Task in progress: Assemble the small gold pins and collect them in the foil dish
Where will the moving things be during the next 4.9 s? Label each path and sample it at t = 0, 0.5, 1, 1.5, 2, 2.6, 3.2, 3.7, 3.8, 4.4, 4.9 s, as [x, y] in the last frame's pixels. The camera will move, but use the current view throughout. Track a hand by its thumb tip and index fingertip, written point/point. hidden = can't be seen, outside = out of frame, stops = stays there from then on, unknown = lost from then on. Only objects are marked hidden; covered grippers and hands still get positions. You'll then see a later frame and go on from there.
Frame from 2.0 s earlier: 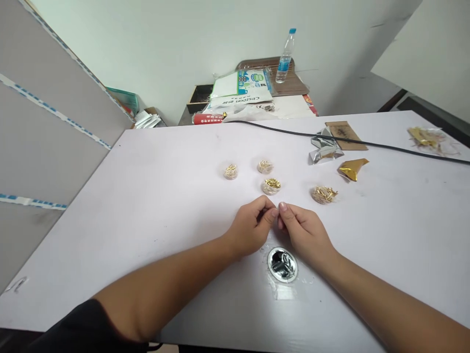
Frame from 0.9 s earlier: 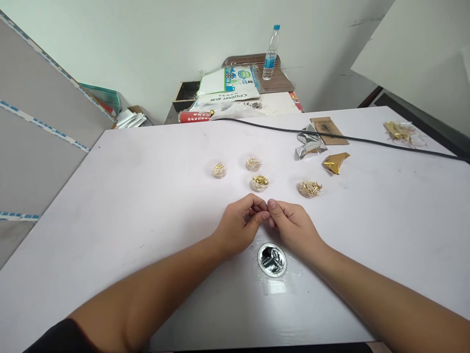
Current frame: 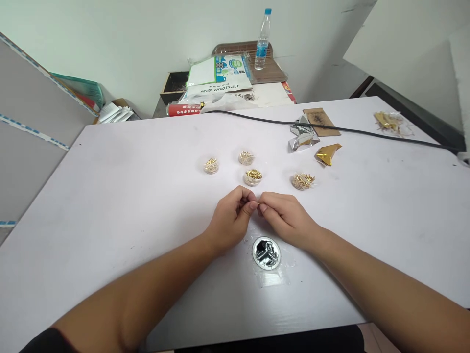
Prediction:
small gold pin: [257, 202] [261, 211] [259, 208] stops
left hand: [257, 201]/[253, 206] [259, 193]/[251, 216] stops

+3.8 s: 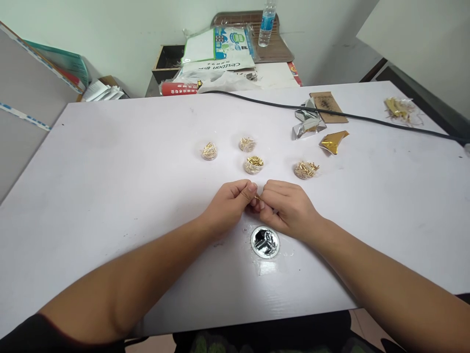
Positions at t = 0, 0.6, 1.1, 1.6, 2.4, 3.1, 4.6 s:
small gold pin: [258, 197] [259, 198] [258, 196] [258, 198] [259, 195] [259, 188] hidden
left hand: [264, 182]/[253, 204] [264, 182]/[254, 204] [264, 183]/[253, 205] [265, 183]/[253, 206] [264, 182]/[254, 205] [261, 183]/[253, 197] [275, 190]/[255, 197]
right hand: [263, 202]/[267, 214] [261, 201]/[264, 214] [262, 200]/[265, 214] [262, 201]/[266, 215] [260, 200]/[267, 214] [266, 186]/[262, 198] [323, 171]/[304, 168]

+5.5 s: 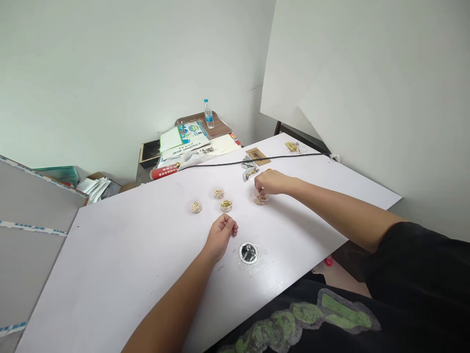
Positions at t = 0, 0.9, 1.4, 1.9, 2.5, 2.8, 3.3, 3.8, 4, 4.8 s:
left hand: [236, 218]/[232, 226] [236, 217]/[233, 226] [230, 216]/[230, 225] [229, 216]/[230, 224] stops
right hand: [262, 195]/[261, 195] [256, 186]/[257, 191] [239, 209]/[236, 207] [238, 212]/[240, 212] [236, 210]/[239, 212] [236, 213]/[238, 212] [236, 215]/[240, 216] [234, 218]/[240, 221] stops

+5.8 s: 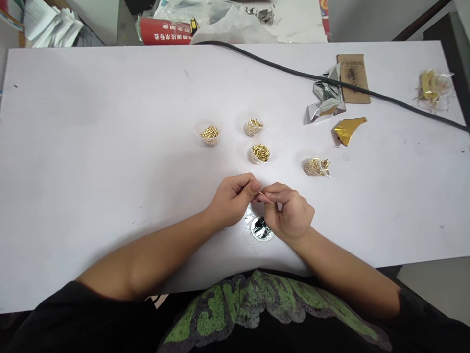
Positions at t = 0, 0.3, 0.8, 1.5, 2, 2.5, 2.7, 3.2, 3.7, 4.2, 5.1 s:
clear plastic cup of gold pins: [316, 167] [316, 167] [316, 167] [316, 167] [316, 167] [316, 167] [316, 167] [316, 167] [316, 163] [311, 164] [300, 174]
small gold pin: [262, 192] [262, 191] [263, 192] [263, 192] [263, 194] [260, 196] [261, 193] [376, 160] hidden hidden hidden
left hand: [268, 182]/[255, 200] [267, 181]/[255, 201] [272, 182]/[257, 202] [274, 182]/[256, 202] [270, 187]/[255, 203] [268, 189]/[254, 204] [270, 186]/[252, 201] [259, 179]/[251, 198] [259, 179]/[251, 198] [259, 178]/[250, 197] [274, 196]/[259, 205]
right hand: [262, 193]/[265, 207] [260, 193]/[265, 205] [259, 194]/[263, 204] [259, 197]/[263, 206] [260, 198]/[264, 208] [261, 197]/[266, 207] [262, 195]/[266, 204] [380, 164]/[367, 171] [316, 176]/[320, 174] [315, 171]/[312, 171] [298, 193]/[310, 162]

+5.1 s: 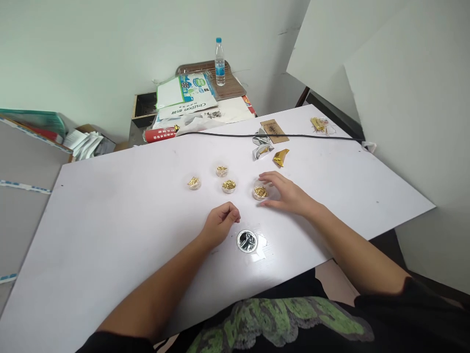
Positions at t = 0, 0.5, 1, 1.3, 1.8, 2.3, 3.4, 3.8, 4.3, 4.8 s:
small gold pin: hidden hidden hidden hidden hidden hidden hidden [215, 207] [217, 210] [221, 215]
left hand: [240, 209]/[235, 220] [283, 197]/[269, 212] [281, 199]/[274, 207] [258, 180]/[261, 189] [258, 186]/[260, 190] [262, 185]/[262, 191] [229, 218]/[227, 219] [210, 203]/[213, 206] [216, 208]/[216, 213] [219, 211]/[221, 224]
right hand: [260, 204]/[259, 183] [275, 208]/[272, 204] [283, 203]/[287, 205] [287, 176]/[288, 179] [286, 174]/[288, 179] [284, 175]/[285, 180] [259, 212]/[260, 214] [218, 211]/[220, 208] [219, 211]/[220, 210] [223, 217]/[221, 216]

